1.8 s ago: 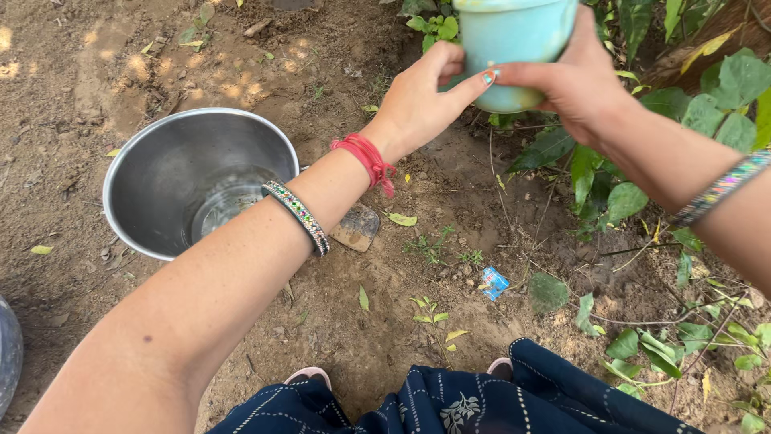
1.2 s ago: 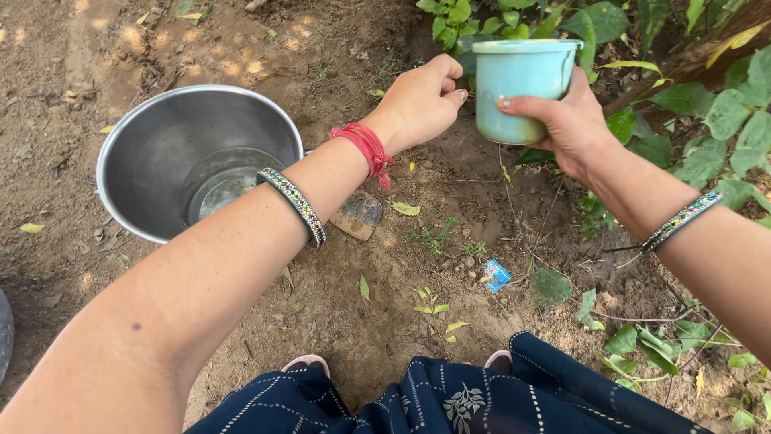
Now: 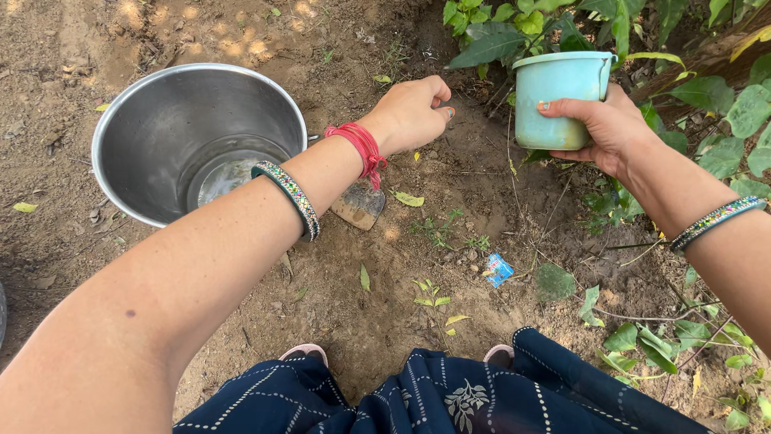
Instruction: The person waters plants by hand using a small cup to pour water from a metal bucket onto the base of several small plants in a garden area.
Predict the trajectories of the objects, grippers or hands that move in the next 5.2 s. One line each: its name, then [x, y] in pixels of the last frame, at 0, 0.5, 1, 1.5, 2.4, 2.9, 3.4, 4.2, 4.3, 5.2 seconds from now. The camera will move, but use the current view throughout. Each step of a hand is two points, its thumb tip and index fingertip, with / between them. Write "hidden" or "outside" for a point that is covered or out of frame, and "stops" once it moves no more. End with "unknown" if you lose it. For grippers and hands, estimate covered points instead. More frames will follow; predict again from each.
small turquoise plastic cup: [560, 99] [560, 101] [560, 100] [584, 86] [594, 82] [711, 98] [765, 154] outside outside outside
left hand: [449, 113]/[443, 98] [447, 123]/[441, 107] [448, 125]/[440, 111] [443, 120]/[438, 107] [431, 122]/[431, 111] [473, 120]/[470, 109] [514, 142]/[512, 128] [730, 290]/[718, 263] [736, 308]/[724, 276] [721, 253]/[712, 229]
right hand: [546, 108]/[568, 86] [546, 110]/[564, 88] [545, 110]/[565, 87] [563, 103]/[607, 68] [565, 102]/[628, 66] [713, 92]/outside outside outside outside outside

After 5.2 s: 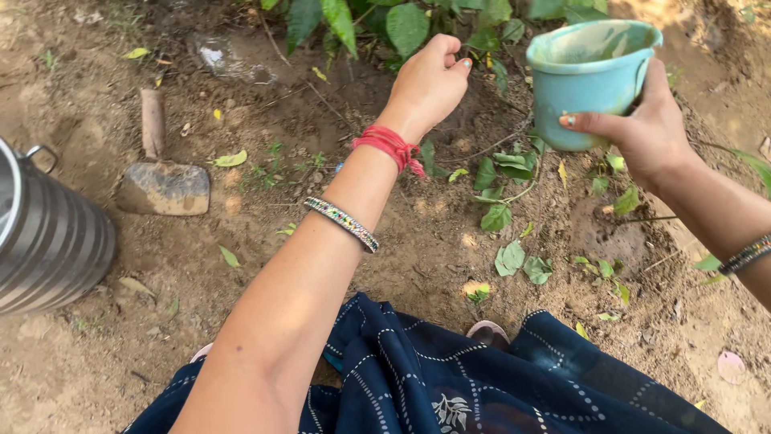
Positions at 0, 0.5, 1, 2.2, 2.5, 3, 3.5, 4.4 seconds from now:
small turquoise plastic cup: [589, 82] [564, 90] [555, 80] [544, 73] [543, 73] [535, 54] [502, 59] [499, 90]
left hand: [465, 63]/[455, 46] [443, 72]/[434, 53] [439, 75]/[431, 60] [439, 88]/[429, 74] [438, 90]/[428, 75] [435, 90]/[427, 75] [423, 95]/[416, 80] [420, 100]/[410, 89]
right hand: [569, 126]/[612, 66] [549, 125]/[595, 65] [541, 113]/[588, 52] [532, 107]/[577, 50] [532, 105]/[574, 46] [526, 96]/[551, 20] [497, 108]/[517, 34] [495, 128]/[531, 58]

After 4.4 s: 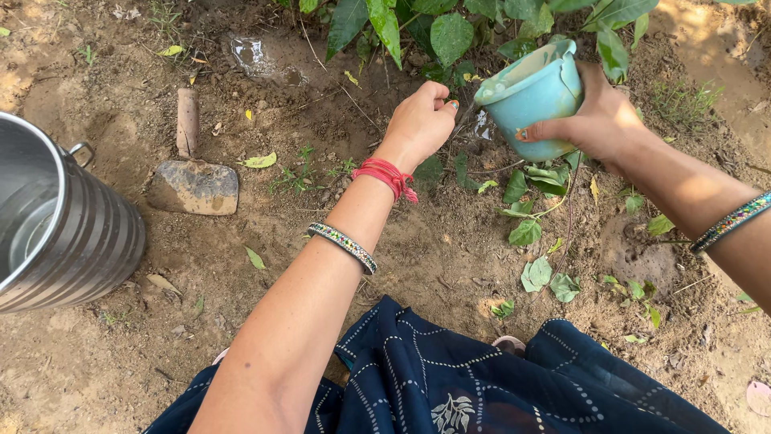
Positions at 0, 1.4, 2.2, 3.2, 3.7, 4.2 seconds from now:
small turquoise plastic cup: [535, 99] [623, 75] [768, 183] [714, 273] [730, 255] [690, 191]
left hand: [453, 104]/[443, 93] [470, 107]/[459, 98] [538, 141]/[530, 128] [546, 184]/[543, 172] [540, 185]/[536, 173] [532, 185]/[528, 171]
right hand: [529, 137]/[569, 68] [611, 119]/[647, 50] [739, 216]/outside [691, 296]/[760, 266] [710, 276]/[757, 240] [673, 212]/[723, 179]

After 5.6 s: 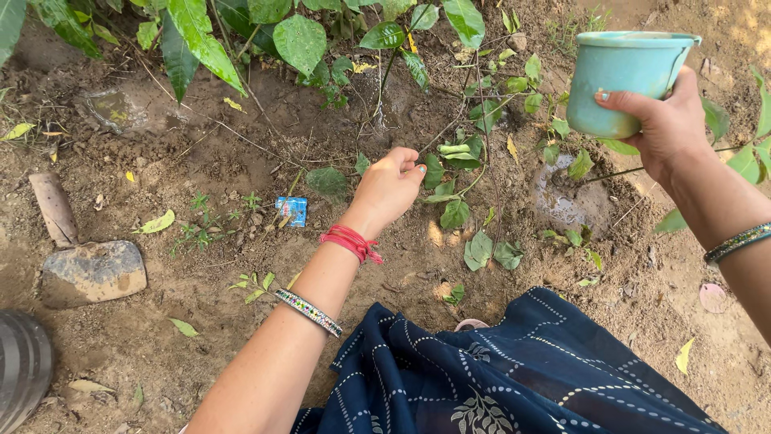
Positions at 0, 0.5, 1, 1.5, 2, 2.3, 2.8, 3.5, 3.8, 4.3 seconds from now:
small turquoise plastic cup: [626, 82] [625, 57] outside outside outside outside outside outside outside outside
left hand: [421, 169]/[414, 155] [430, 158]/[422, 144] [484, 111]/[473, 100] [465, 123]/[456, 110] [460, 115]/[453, 103] [456, 105]/[448, 94] [437, 108]/[430, 97] [417, 119]/[409, 109] [419, 123]/[412, 111] [449, 123]/[439, 110]
right hand: [604, 100]/[650, 65] [603, 77]/[650, 34] outside outside outside outside outside outside outside outside

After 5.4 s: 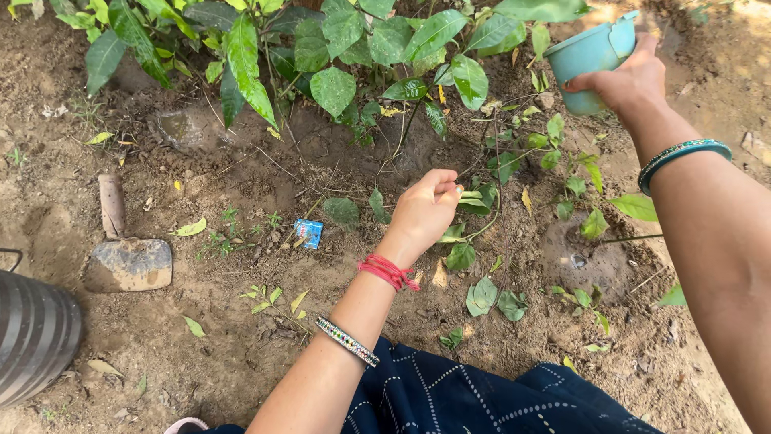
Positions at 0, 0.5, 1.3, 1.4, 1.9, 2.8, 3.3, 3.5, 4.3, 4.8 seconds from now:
small turquoise plastic cup: [590, 63] [560, 51] [597, 28] [604, 28] [631, 15] outside outside outside outside outside
left hand: [458, 189]/[453, 176] [444, 184]/[440, 169] [452, 185]/[448, 174] [454, 186]/[451, 173] [466, 186]/[461, 171] [223, 112]/[209, 84] outside outside outside outside
right hand: [572, 87]/[635, 37] [546, 78]/[608, 22] [580, 34]/outside [586, 32]/outside [609, 23]/outside [323, 2]/outside outside outside outside [22, 358]/outside

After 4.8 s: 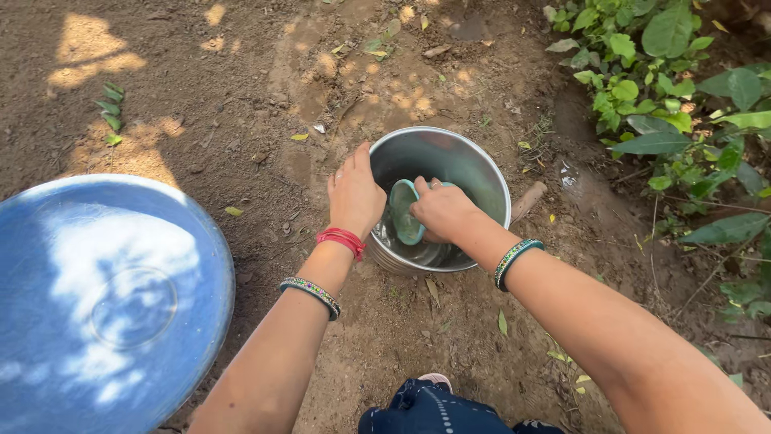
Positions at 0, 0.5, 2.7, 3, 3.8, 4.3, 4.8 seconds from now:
small turquoise plastic cup: [412, 211] [424, 200] [658, 75] [648, 50] [667, 28] [646, 25] [641, 23]
left hand: [368, 182]/[363, 143] [373, 180]/[368, 146] [672, 50]/[649, 33] [668, 39]/[646, 25] [656, 5]/outside [629, 37]/[625, 3] [620, 41]/[624, 7]
right hand: [435, 236]/[423, 215] [424, 226]/[444, 207] unknown

